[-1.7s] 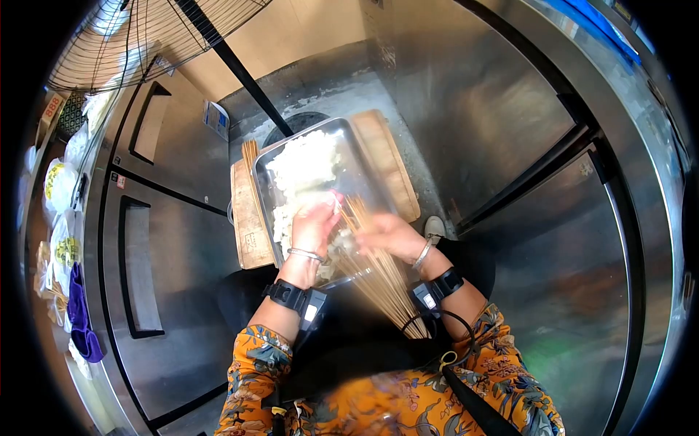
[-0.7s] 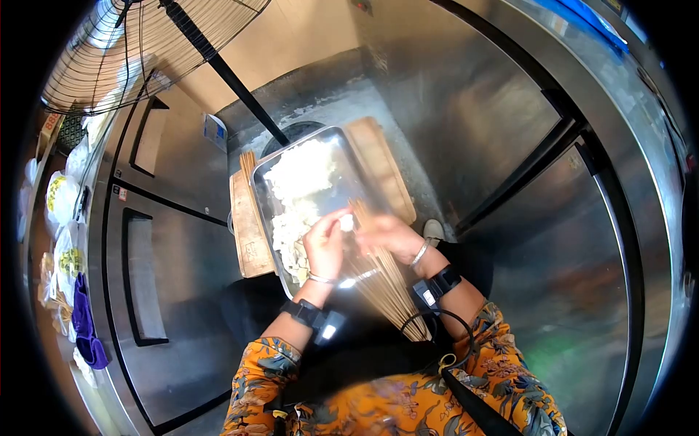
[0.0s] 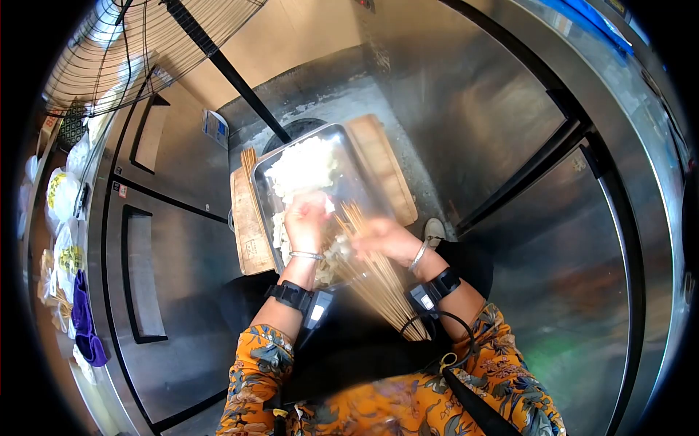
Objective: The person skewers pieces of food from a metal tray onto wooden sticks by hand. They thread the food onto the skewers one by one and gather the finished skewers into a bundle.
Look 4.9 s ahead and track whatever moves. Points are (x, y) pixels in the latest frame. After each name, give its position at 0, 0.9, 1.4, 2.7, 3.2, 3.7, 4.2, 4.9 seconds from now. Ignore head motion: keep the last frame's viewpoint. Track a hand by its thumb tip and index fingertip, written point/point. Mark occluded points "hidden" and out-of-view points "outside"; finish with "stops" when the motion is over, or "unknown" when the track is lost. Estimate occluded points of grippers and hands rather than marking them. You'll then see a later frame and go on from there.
handful of white food pieces: (327, 205) (333, 212) (333, 205) (341, 214) (352, 221) (357, 222) hidden hidden
left hand: (320, 198)/(321, 193) (335, 211)/(335, 206) (333, 202)/(323, 197) (338, 212)/(337, 205) (352, 220)/(341, 214) (361, 229)/(358, 223) (351, 210)/(351, 213) (352, 222)/(349, 207)
right hand: (354, 244)/(353, 243) (358, 240)/(354, 236) (357, 240)/(354, 236) (358, 240)/(356, 235) (367, 250)/(361, 245) (372, 242)/(368, 233) (362, 239)/(357, 243) (369, 244)/(364, 247)

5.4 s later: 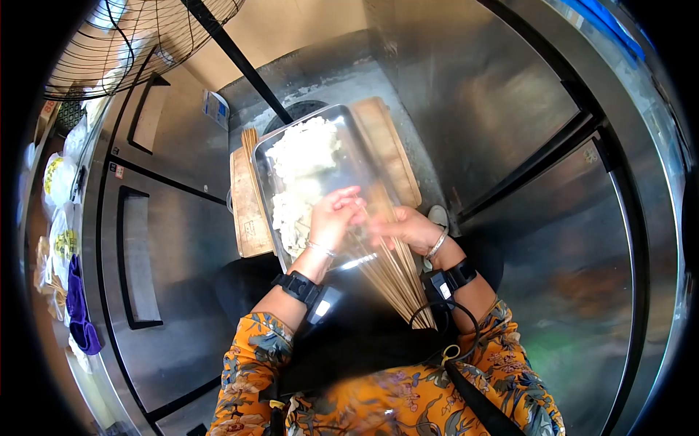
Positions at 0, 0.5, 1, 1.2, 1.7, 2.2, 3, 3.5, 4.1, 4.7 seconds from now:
handful of white food pieces: hidden hidden (327, 198) (343, 191) (346, 190) (347, 197) (357, 202) (357, 205) hidden hidden
left hand: (357, 200)/(357, 189) (317, 206)/(328, 194) (323, 193)/(325, 191) (341, 192)/(343, 186) (341, 192)/(345, 186) (348, 200)/(349, 196) (349, 194)/(353, 194) (363, 208)/(356, 200) (360, 193)/(362, 194) (322, 203)/(326, 191)
right hand: (373, 224)/(370, 226) (378, 232)/(371, 225) (368, 227)/(367, 231) (369, 228)/(369, 231) (371, 229)/(371, 234) (369, 228)/(366, 231) (368, 227)/(366, 229) (377, 218)/(375, 218) (371, 224)/(366, 230) (388, 229)/(380, 229)

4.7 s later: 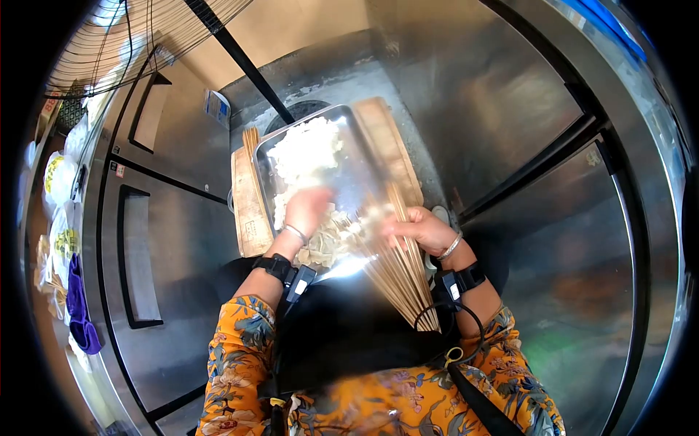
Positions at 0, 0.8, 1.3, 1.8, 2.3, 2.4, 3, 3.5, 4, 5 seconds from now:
handful of white food pieces: hidden hidden (345, 190) (351, 195) (352, 198) (353, 199) (365, 213) hidden hidden hidden
left hand: (324, 204)/(328, 192) (327, 215)/(324, 209) (337, 188)/(341, 183) (345, 195)/(351, 191) (347, 191)/(348, 188) (348, 190)/(349, 189) (360, 209)/(361, 208) (335, 216)/(344, 206) (330, 193)/(330, 191) (358, 195)/(360, 189)
right hand: (390, 230)/(381, 230) (379, 229)/(375, 232) (372, 233)/(369, 236) (370, 231)/(369, 236) (372, 232)/(370, 237) (371, 233)/(370, 237) (371, 230)/(370, 230) (382, 224)/(380, 213) (383, 223)/(378, 213) (374, 224)/(371, 224)

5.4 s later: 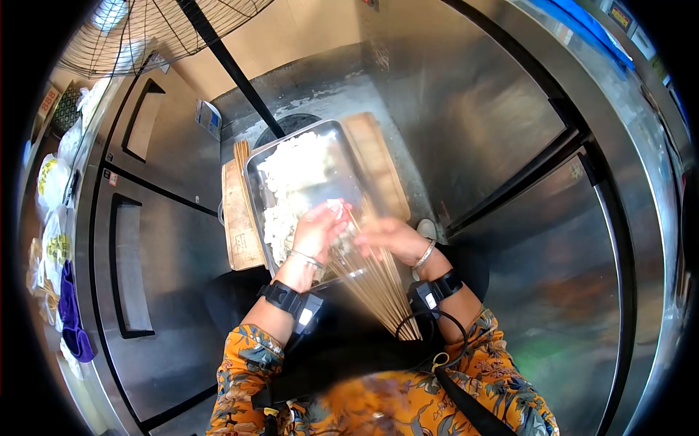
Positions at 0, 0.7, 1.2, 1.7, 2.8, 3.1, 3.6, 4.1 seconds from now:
handful of white food pieces: (336, 206) (340, 202) (342, 205) (344, 214) (357, 215) hidden hidden hidden
left hand: (337, 208)/(342, 202) (338, 203)/(344, 197) (339, 205)/(341, 198) (338, 206)/(341, 206) (354, 216)/(347, 210) (352, 209)/(354, 209) (342, 210)/(343, 206) (333, 211)/(334, 199)
right hand: (362, 237)/(358, 242) (359, 239)/(355, 244) (360, 239)/(357, 245) (359, 245)/(360, 249) (366, 224)/(367, 221) (363, 232)/(356, 247) (363, 231)/(357, 238) (371, 236)/(365, 242)

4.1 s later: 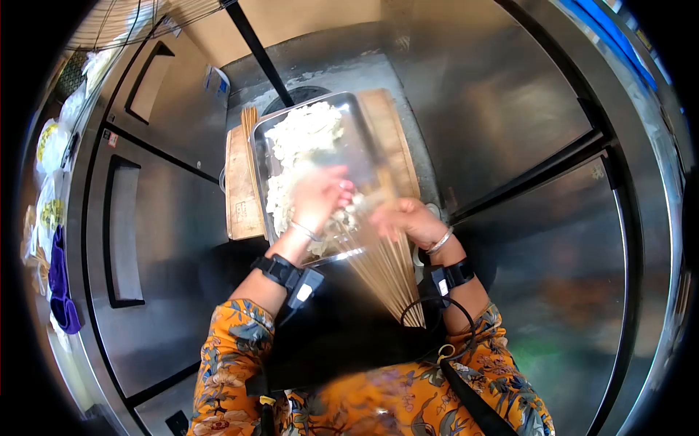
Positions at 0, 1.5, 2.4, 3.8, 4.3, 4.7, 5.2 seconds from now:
bundle of wooden skewers: (386, 256) (384, 252) (385, 255) (388, 270) (387, 254) (395, 254) (389, 249)
left hand: (343, 184)/(345, 172) (346, 174)/(352, 168) (347, 174)/(351, 168) (348, 182)/(359, 183) (363, 188)/(365, 184) (350, 202)/(353, 203) (361, 245)/(360, 242)
right hand: (381, 213)/(374, 220) (367, 216)/(362, 221) (363, 218)/(358, 223) (371, 223)/(365, 227) (373, 207)/(372, 211) (390, 207)/(389, 202) (385, 202)/(380, 206)

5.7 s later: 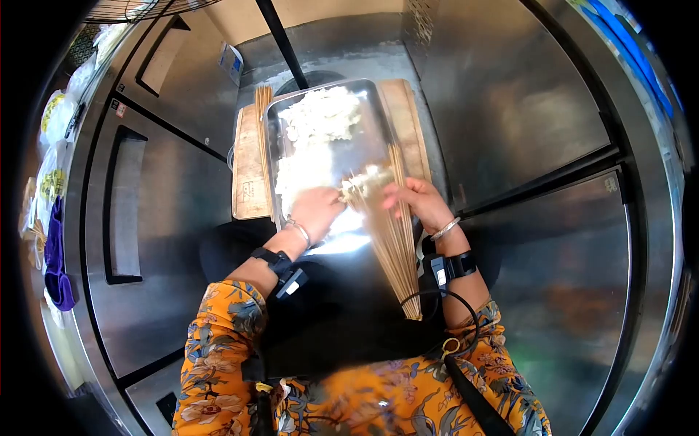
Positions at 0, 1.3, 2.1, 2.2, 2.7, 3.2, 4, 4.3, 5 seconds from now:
handful of white food pieces: hidden hidden hidden hidden hidden (362, 147) (364, 157) (373, 170) hidden
left hand: (331, 217)/(340, 208) (381, 160)/(379, 160) (333, 150)/(332, 141) (321, 156)/(320, 148) (321, 151)/(322, 150) (358, 147)/(363, 141) (358, 146)/(363, 145) (367, 162)/(372, 162) (371, 159)/(374, 160)
right hand: (393, 189)/(386, 193) (387, 197)/(383, 193) (388, 199)/(382, 198) (388, 198)/(381, 198) (383, 196)/(377, 196) (380, 197)/(377, 203) (379, 200)/(376, 204) (380, 197)/(378, 202) (391, 193)/(383, 202)

